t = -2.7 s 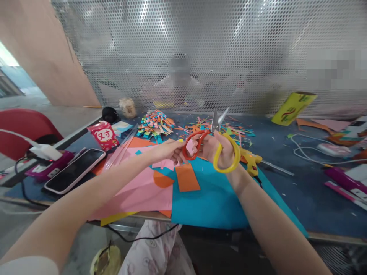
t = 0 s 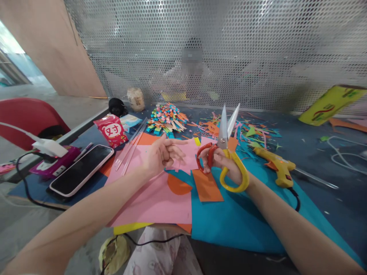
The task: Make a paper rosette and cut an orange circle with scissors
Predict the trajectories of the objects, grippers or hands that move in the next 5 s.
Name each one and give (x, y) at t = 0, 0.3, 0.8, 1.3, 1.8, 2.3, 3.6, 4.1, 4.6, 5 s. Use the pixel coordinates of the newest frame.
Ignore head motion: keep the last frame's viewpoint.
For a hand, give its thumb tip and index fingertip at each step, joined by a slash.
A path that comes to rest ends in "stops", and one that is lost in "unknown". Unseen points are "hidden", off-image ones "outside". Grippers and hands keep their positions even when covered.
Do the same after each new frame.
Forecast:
scissors with red and yellow handles: (223, 145) (222, 146) (219, 147) (217, 149) (218, 148) (218, 147) (237, 152) (238, 156) (238, 160) (238, 163)
left hand: (168, 132)/(185, 146) (179, 147)/(172, 153) (176, 168)/(174, 159) (179, 192)/(182, 176) (164, 130)/(183, 139) (170, 148)/(172, 119) (220, 157)/(225, 149) (219, 152)/(219, 154) (214, 159)/(207, 164) (211, 155)/(209, 161)
right hand: (213, 153)/(204, 159) (213, 154)/(203, 160) (210, 157)/(198, 164) (207, 161)/(197, 165) (206, 160)/(197, 163) (203, 167)/(208, 163) (218, 181)/(205, 173) unknown

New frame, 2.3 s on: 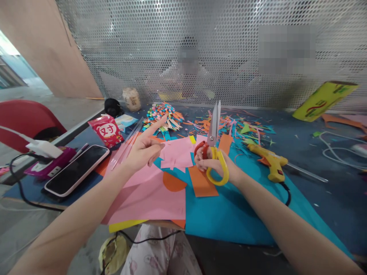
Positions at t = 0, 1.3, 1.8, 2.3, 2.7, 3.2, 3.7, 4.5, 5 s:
scissors with red and yellow handles: (212, 144) (228, 149) (228, 152) (228, 156) (228, 159) (221, 161) (222, 154) (229, 158) (231, 160)
left hand: (165, 147)/(166, 118) (213, 154)/(217, 146) (211, 149)/(212, 152) (205, 156)/(199, 161) (203, 152)/(202, 158) (203, 158)/(200, 163) (174, 123)/(174, 134) (195, 158)/(190, 165) (196, 161)/(192, 166)
right hand: (197, 165)/(202, 161) (209, 177)/(198, 170) unknown

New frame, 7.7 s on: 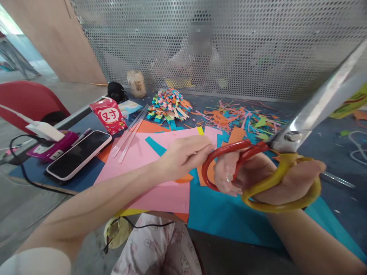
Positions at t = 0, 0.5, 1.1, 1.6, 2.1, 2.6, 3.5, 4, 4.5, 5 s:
scissors with red and yellow handles: (286, 144) (299, 142) (285, 142) (280, 143) (290, 134) (286, 129) (286, 127) (288, 133) (284, 134) (299, 131)
left hand: (212, 147)/(200, 162) (217, 155)/(206, 166) (220, 158)/(216, 167) (217, 152)/(214, 162) (216, 148)/(213, 157) (217, 141)/(214, 148) (208, 133)/(206, 130) (245, 175)/(246, 172) (237, 168)/(230, 178) (220, 129)/(217, 133)
right hand: (337, 156)/(241, 185) (366, 149)/(240, 174) (323, 153)/(233, 183) (315, 155)/(232, 181) (337, 143)/(245, 167) (336, 132)/(252, 163) (280, 120)/(244, 136) (272, 124)/(256, 139) (256, 126)/(263, 136) unknown

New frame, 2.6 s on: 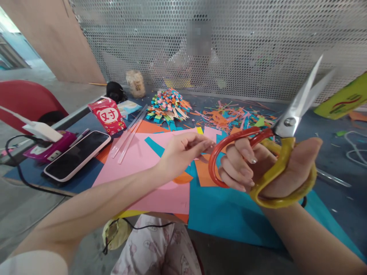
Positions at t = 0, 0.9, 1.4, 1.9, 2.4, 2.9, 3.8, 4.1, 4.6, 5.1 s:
scissors with red and yellow handles: (286, 130) (285, 127) (286, 133) (283, 134) (297, 131) (311, 127) (347, 128) (333, 127) (331, 122) (316, 120)
left hand: (217, 141)/(213, 148) (208, 133)/(206, 130) (245, 175)/(245, 172) (236, 168)/(229, 178) (219, 129)/(217, 133) (227, 119)/(238, 105) (257, 145)/(248, 145) (243, 153)/(242, 144) (222, 97)/(217, 106) (216, 114)/(201, 113)
right hand: (334, 133)/(252, 163) (279, 120)/(243, 136) (271, 124)/(255, 139) (255, 126)/(261, 136) unknown

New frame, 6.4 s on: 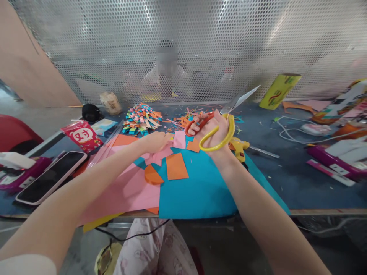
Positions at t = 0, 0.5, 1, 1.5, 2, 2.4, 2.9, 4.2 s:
scissors with red and yellow handles: (226, 115) (228, 115) (232, 112) (231, 112) (236, 111) (225, 114) (192, 125) (192, 126)
orange paper circle: (153, 176) (153, 176) (153, 176) (153, 176) (153, 176) (153, 176) (155, 175) (167, 147)
left hand: (170, 144)/(171, 142) (161, 126)/(167, 119) (178, 118)/(178, 119) (185, 116)/(184, 118) (186, 119)/(185, 115) (173, 123)/(176, 122) (157, 176)/(152, 161) (162, 146)/(169, 152)
right hand: (227, 99)/(207, 118) (225, 100)/(208, 118) (229, 98)/(210, 116) (228, 99)/(212, 115) (232, 97)/(214, 115) (218, 103)/(208, 118) (177, 130)/(181, 136) (171, 139)/(176, 139)

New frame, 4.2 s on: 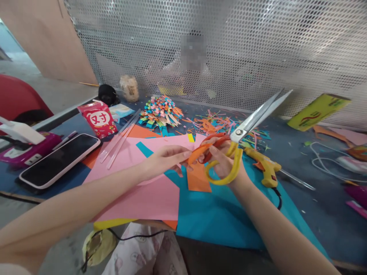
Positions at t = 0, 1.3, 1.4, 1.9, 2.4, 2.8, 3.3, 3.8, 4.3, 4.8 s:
scissors with red and yellow handles: (236, 137) (244, 140) (246, 139) (239, 146) (210, 156) (209, 157) stops
orange paper circle: (198, 154) (195, 148) (194, 147) (187, 153) (175, 139) stops
left hand: (197, 154)/(196, 159) (190, 145)/(183, 151) (190, 145)/(182, 150) (194, 156)/(189, 149) (182, 141)/(178, 132) (182, 141)/(179, 131) (182, 140)/(178, 130) (182, 139)/(179, 131) (181, 140)/(178, 131) (180, 137)/(174, 133)
right hand: (207, 147)/(208, 146) (203, 151)/(213, 146) (204, 150)/(215, 146) (199, 155)/(207, 152) (193, 169)/(196, 164) (193, 169)/(193, 164) (192, 167)/(195, 164) (191, 168)/(195, 165) (189, 170)/(197, 169) (188, 168)/(199, 170)

